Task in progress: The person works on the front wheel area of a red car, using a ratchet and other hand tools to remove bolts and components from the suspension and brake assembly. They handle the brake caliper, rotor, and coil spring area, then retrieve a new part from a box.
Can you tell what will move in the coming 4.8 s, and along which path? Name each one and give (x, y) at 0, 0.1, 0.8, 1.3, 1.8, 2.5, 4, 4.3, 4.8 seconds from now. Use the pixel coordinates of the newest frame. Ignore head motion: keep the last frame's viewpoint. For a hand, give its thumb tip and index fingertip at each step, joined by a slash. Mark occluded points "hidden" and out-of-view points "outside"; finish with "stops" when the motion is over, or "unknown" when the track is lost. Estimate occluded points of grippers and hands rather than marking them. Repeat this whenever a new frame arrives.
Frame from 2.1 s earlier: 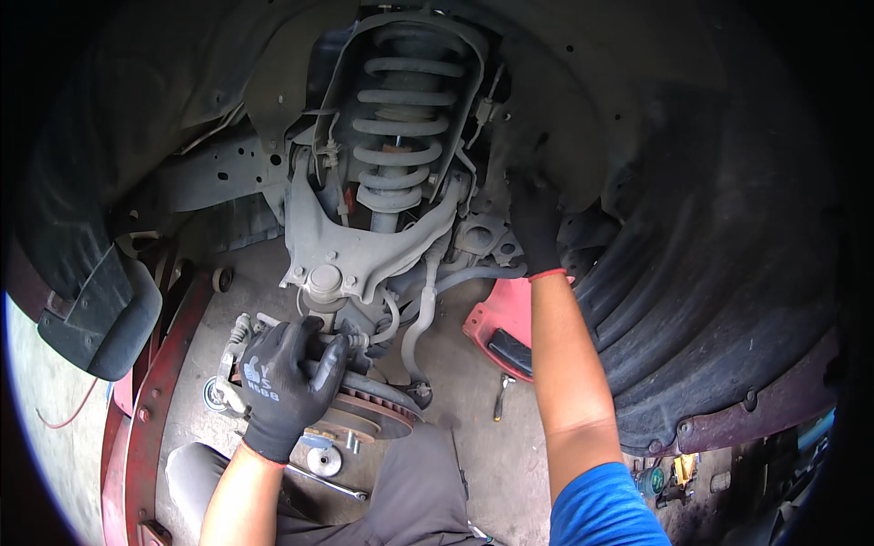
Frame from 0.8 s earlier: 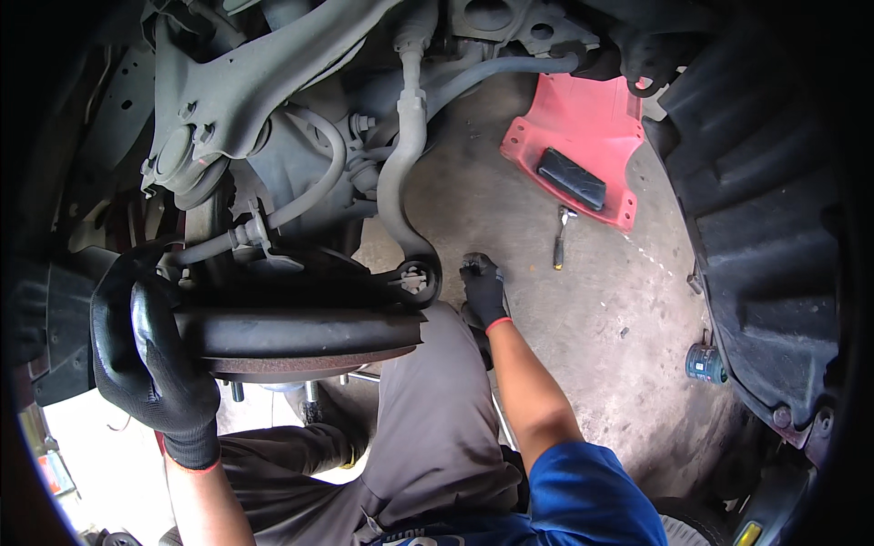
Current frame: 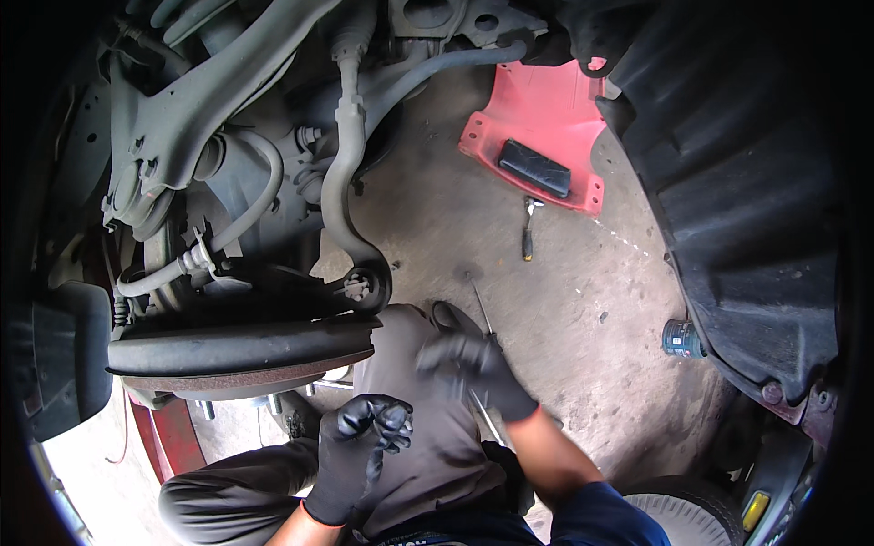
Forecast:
small black plastic clip: (406, 422) (401, 424) (403, 417) (419, 409) (433, 404) (404, 391) hidden hidden hidden
left hand: (396, 416)/(402, 414) (391, 418)/(397, 409) (384, 419)/(387, 387) (398, 406)/(400, 371) (399, 402)/(411, 377) (367, 390)/(380, 362) (201, 304)/(144, 216) (201, 277)/(161, 249) (201, 284)/(166, 267)
right hand: (436, 380)/(429, 363) (467, 282)/(463, 276) (484, 315)/(482, 294) (454, 424)/(448, 404) (466, 398)/(455, 380) (443, 420)/(428, 366) outside unknown

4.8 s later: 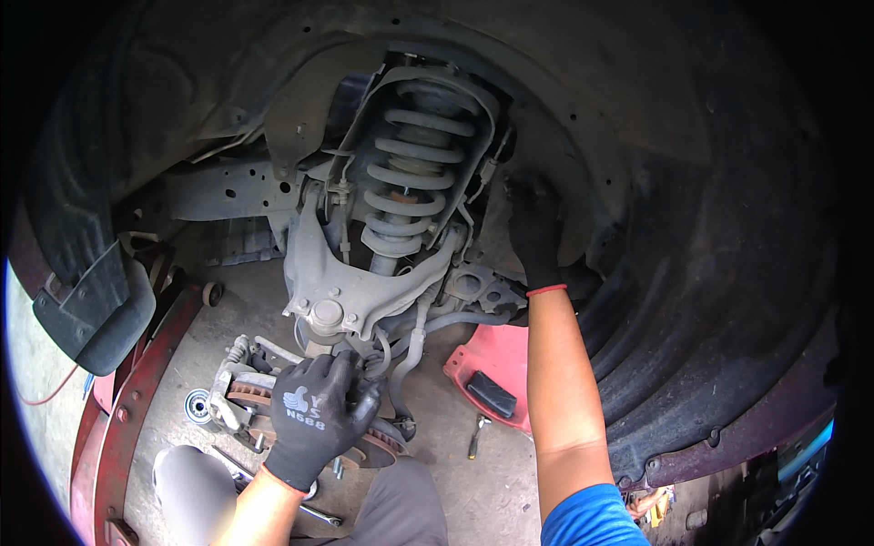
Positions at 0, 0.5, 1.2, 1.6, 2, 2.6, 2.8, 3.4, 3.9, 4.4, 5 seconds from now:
left hand: (371, 386)/(355, 368) (375, 386)/(356, 368) (376, 385)/(355, 375) (374, 388)/(356, 372) (372, 383)/(357, 369) (336, 374)/(336, 350) (330, 376)/(325, 345) (452, 440)/(440, 426) (439, 413)/(421, 420) (332, 351)/(313, 357) (334, 358)/(315, 354)
right hand: (511, 198)/(509, 181) (507, 183)/(519, 178) (518, 188)/(518, 186) (515, 189)/(520, 182) (523, 194)/(516, 172) (386, 438)/(386, 429) (368, 440)/(366, 433) (443, 448)/(468, 413) (456, 419)/(468, 404) (499, 240)/(500, 231) (486, 242)/(492, 241)

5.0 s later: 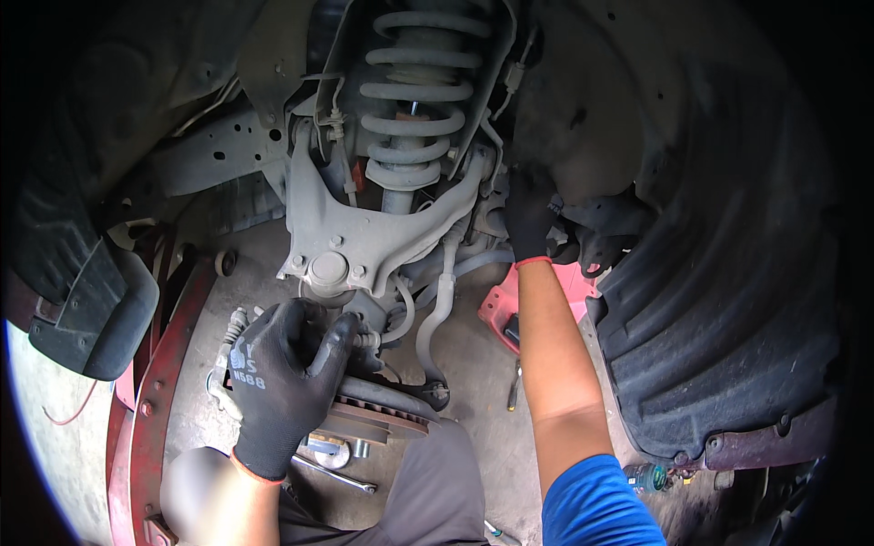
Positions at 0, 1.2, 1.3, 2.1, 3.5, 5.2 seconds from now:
left hand: (339, 326)/(317, 323) (336, 334)/(316, 328) (337, 334)/(317, 328) (343, 328)/(326, 324) (360, 386)/(323, 322) (355, 356)/(329, 334)
right hand: (518, 169)/(524, 168) (513, 166)/(514, 165) (513, 170)/(514, 166) (546, 239)/(537, 221) (485, 463)/(488, 453) unknown

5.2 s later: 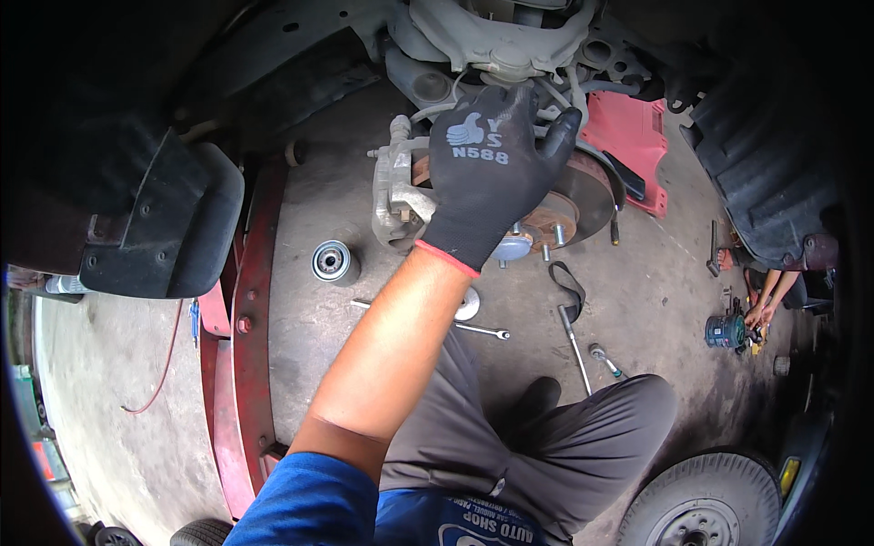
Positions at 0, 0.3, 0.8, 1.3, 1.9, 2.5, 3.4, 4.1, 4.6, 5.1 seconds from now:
round silver filter cap wrench: (467, 303) (467, 303) (467, 303) (467, 303) (466, 299) (335, 354) hidden (327, 397) stops
oil filter canister: (335, 262) (335, 262) (335, 262) (335, 262) (335, 262) (335, 262) (338, 257) (283, 364) (288, 400) (285, 401)
left hand: (569, 123)/(526, 114) (570, 123)/(529, 111) (571, 124)/(528, 113) (564, 129)/(525, 112) (476, 318)/(454, 277) (347, 376)/(321, 336) (351, 274)/(325, 243) (300, 375)/(261, 351) (299, 413)/(257, 400) (349, 403)/(338, 378)

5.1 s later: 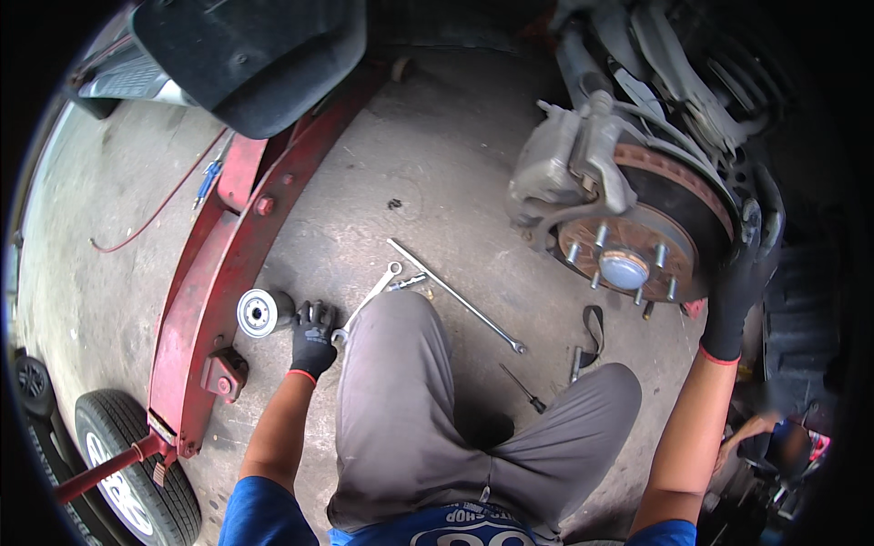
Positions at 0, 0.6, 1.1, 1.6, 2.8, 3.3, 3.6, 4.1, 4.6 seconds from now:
flathead screwdriver with black handle: (524, 389) (524, 389) (524, 389) (524, 389) (524, 389) (478, 356) (411, 304) (429, 314) (485, 288)
silver combination wrench: (367, 300) (367, 300) (367, 300) (392, 316) (516, 313) stops
long chrome breaker bar: (456, 296) (456, 296) (456, 296) (456, 296) (346, 280) (389, 281) stops
short chrome socket adapter: (407, 283) (407, 283) (407, 283) (418, 287) hidden (464, 338) (403, 313) (412, 335) hidden
large ratchet with green and black handle: hidden (589, 426) (601, 390) (582, 379) (582, 379) (582, 379) (570, 366) (484, 299) (418, 308)
strap wrench with chrome handle: (585, 354) (585, 354) (585, 354) (585, 354) (585, 354) (585, 354) (573, 352) (503, 304) (505, 319)
left hand: (330, 342)/(332, 311) (324, 256)/(320, 243) (367, 290)/(354, 288) (411, 300)/(397, 289) (328, 291)/(313, 289) (453, 351)/(450, 342) (390, 323)/(392, 307) (432, 311)/(407, 289) (423, 266)/(414, 245)
right hand: (751, 198)/(759, 170) (573, 422)/(589, 415) (585, 387)/(585, 391) (543, 359)/(564, 345) (506, 401)/(521, 387) (517, 378)/(544, 360) (553, 388)/(566, 382) (451, 322)/(460, 311) (571, 345)/(573, 340)

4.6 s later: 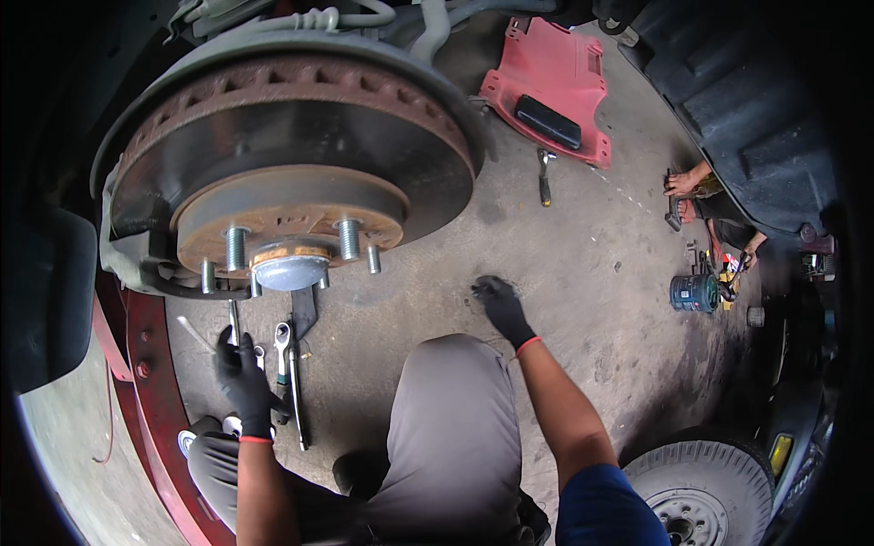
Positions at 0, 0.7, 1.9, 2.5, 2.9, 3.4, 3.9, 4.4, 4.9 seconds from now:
small ratchet with black and yellow handle: (544, 177) (511, 251) hidden hidden hidden hidden hidden hidden hidden
flathead screwdriver with black handle: (235, 369) (97, 265) (130, 163) (126, 176) (116, 413) hidden hidden hidden hidden
left hand: (245, 344)/(229, 331) (109, 231)/(78, 188) (164, 203)/(132, 147) (168, 224)/(149, 144) (152, 432)/(120, 379) outside (671, 209)/(654, 203) (729, 251)/(713, 257) (768, 221)/(759, 234)
right hand: (475, 291)/(476, 283) (497, 289)/(506, 275) (504, 374)/(502, 376) (576, 374)/(564, 382) (674, 483)/(643, 496) (700, 421)/(690, 437) (727, 374)/(720, 394) (759, 255)/(753, 263) (742, 80)/(727, 81)

